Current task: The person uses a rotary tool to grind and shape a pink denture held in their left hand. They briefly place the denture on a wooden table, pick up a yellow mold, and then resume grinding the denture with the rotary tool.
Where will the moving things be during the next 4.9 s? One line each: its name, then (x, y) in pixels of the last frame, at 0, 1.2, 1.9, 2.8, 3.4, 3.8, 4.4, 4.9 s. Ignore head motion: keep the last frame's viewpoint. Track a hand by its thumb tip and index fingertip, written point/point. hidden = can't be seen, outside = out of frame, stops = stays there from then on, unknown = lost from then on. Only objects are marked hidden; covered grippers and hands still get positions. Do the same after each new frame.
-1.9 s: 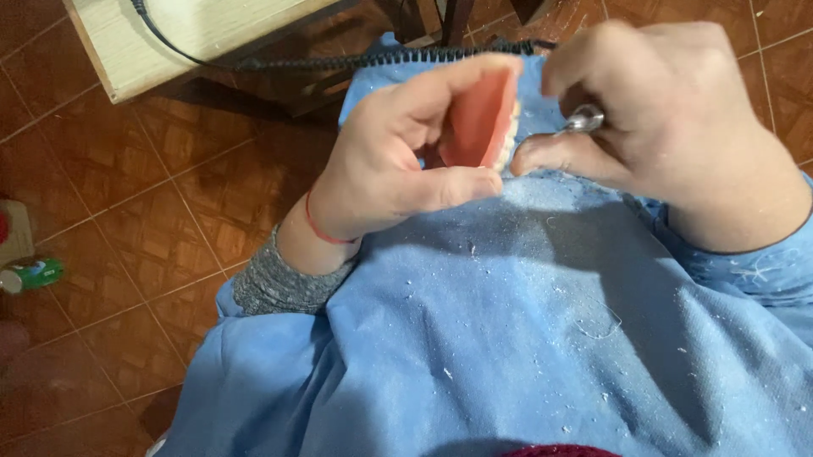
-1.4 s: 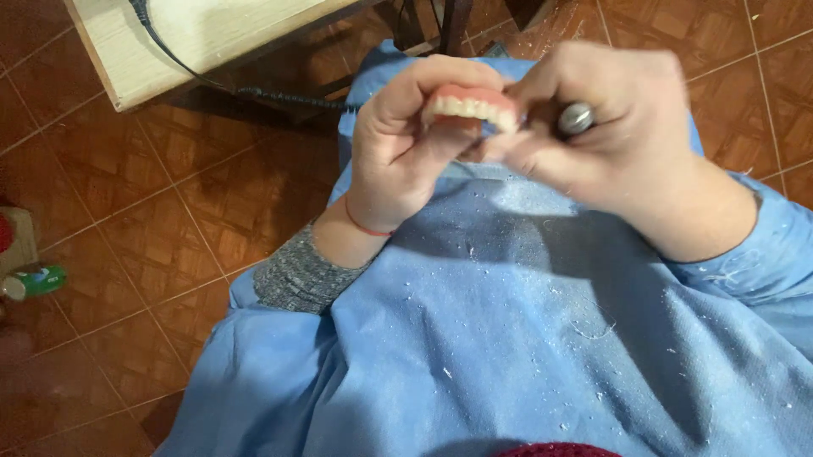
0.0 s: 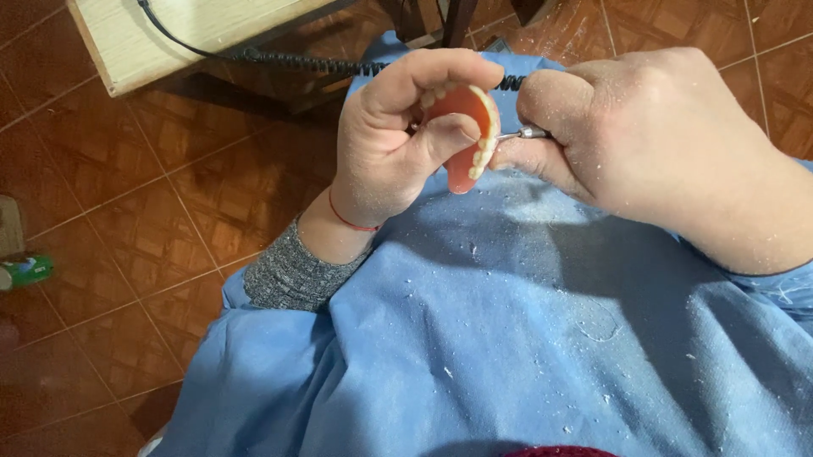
pink denture with white teeth: (470, 132) (474, 130) (470, 127) (465, 128) (466, 131) (467, 139) (470, 150) (470, 151)
rotary tool with coiled cord: (539, 131) (537, 135) (532, 131) (532, 134) (535, 136) (549, 135) (548, 141) (545, 147)
left hand: (476, 125)/(490, 82) (470, 129)/(476, 85) (467, 127)/(471, 76) (460, 132)/(464, 83) (463, 129)/(467, 90) (467, 137)/(468, 119) (463, 152)/(476, 136) (467, 154)/(481, 134)
right hand: (502, 166)/(554, 118) (495, 170)/(540, 135) (491, 161)/(540, 125) (487, 163)/(538, 124) (495, 163)/(542, 127) (495, 175)/(557, 122) (507, 180)/(564, 127) (507, 179)/(568, 127)

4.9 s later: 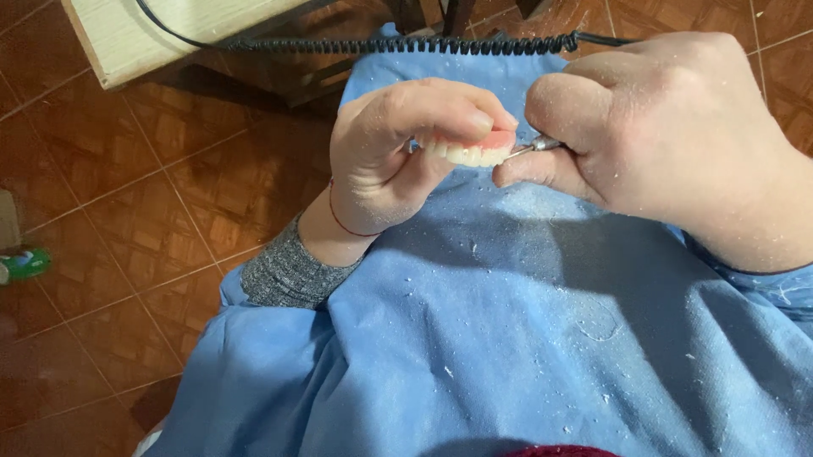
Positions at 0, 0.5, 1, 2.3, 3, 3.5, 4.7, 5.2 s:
pink denture with white teeth: (469, 147) (473, 149) (477, 141) (500, 114) (492, 128) (486, 127) (491, 135) (491, 137)
rotary tool with coiled cord: (547, 142) (551, 142) (595, 129) (575, 129) (562, 129) (557, 125) (560, 134) (556, 138)
left hand: (465, 151)/(480, 130) (466, 151)/(476, 130) (479, 145)/(463, 119) (535, 179)/(515, 42) (523, 171)/(526, 81) (520, 171)/(522, 72) (529, 186)/(519, 96) (525, 184)/(525, 97)
right hand: (508, 176)/(572, 121) (511, 177)/(582, 119) (512, 181)/(547, 104) (533, 175)/(596, 111) (517, 167)/(590, 105) (515, 161)/(584, 103) (523, 177)/(593, 119) (518, 181)/(576, 121)

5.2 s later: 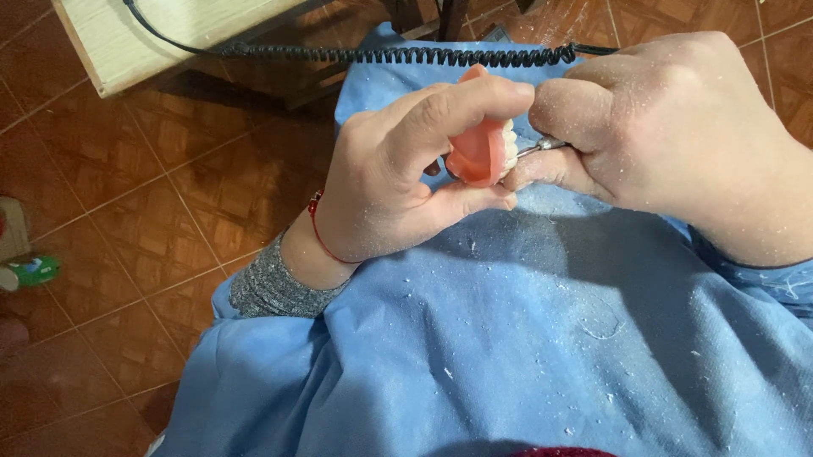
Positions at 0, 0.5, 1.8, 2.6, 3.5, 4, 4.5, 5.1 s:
pink denture with white teeth: (483, 145) (481, 141) (492, 148) (482, 148) (477, 141) (480, 137) (480, 137) (505, 132)
rotary tool with coiled cord: (553, 142) (553, 137) (577, 150) (554, 134) (546, 132) (542, 142) (541, 141) (599, 136)
left hand: (520, 190)/(516, 105) (517, 180)/(511, 100) (488, 197)/(484, 98) (479, 137)/(500, 122) (480, 135)/(492, 110) (482, 133)/(491, 104) (479, 135)/(489, 106) (497, 200)/(512, 40)
right hand: (514, 186)/(572, 124) (514, 180)/(584, 117) (518, 176)/(510, 119) (512, 183)/(595, 106) (509, 169)/(575, 117) (511, 172)/(535, 141) (505, 178)/(537, 131) (531, 137)/(524, 96)

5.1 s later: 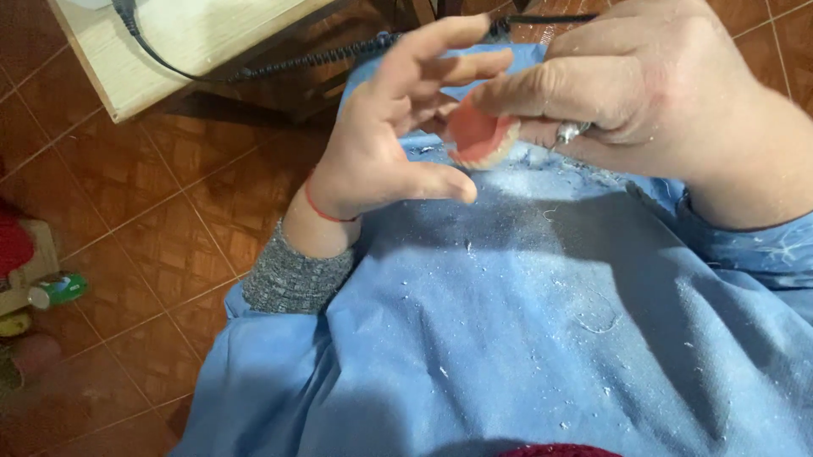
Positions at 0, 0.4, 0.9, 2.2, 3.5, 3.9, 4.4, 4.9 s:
pink denture with white teeth: (481, 131) (476, 130) (468, 134) (459, 134) (462, 135) (463, 140) stops
rotary tool with coiled cord: (572, 129) (595, 101) (554, 127) (538, 129) (546, 128) (545, 131) stops
left hand: (475, 197)/(475, 43) (494, 192)/(496, 78) (489, 175)/(479, 71) (483, 167)/(467, 78) (485, 174)/(469, 88) (486, 176)/(473, 89) (485, 189)/(471, 93) (487, 180)/(471, 89)
right hand: (508, 135)/(496, 96) (516, 150)/(533, 83) (512, 178)/(578, 107) (508, 163)/(557, 103) (512, 173)/(569, 109) (506, 178)/(561, 108) (510, 186)/(565, 124) (510, 183)/(564, 115)

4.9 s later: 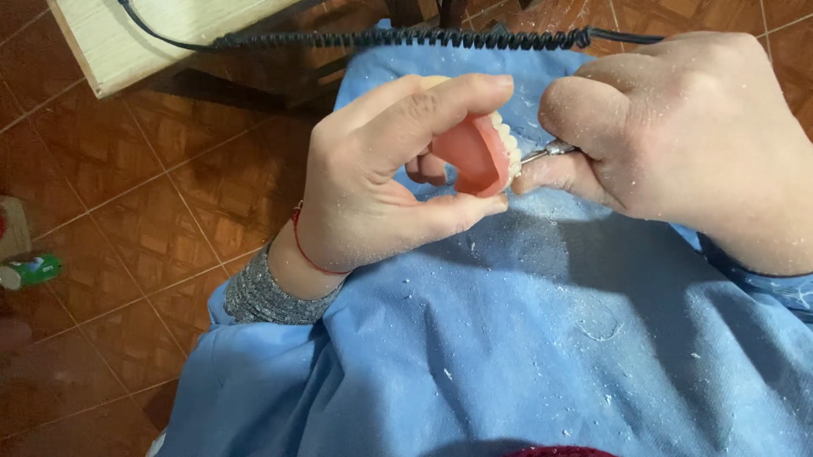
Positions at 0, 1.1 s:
pink denture with white teeth: (478, 152) (484, 133)
rotary tool with coiled cord: (561, 146) (590, 137)
left hand: (501, 191)/(495, 98) (491, 169)/(522, 127)
right hand: (522, 192)/(582, 125) (502, 162)/(512, 105)

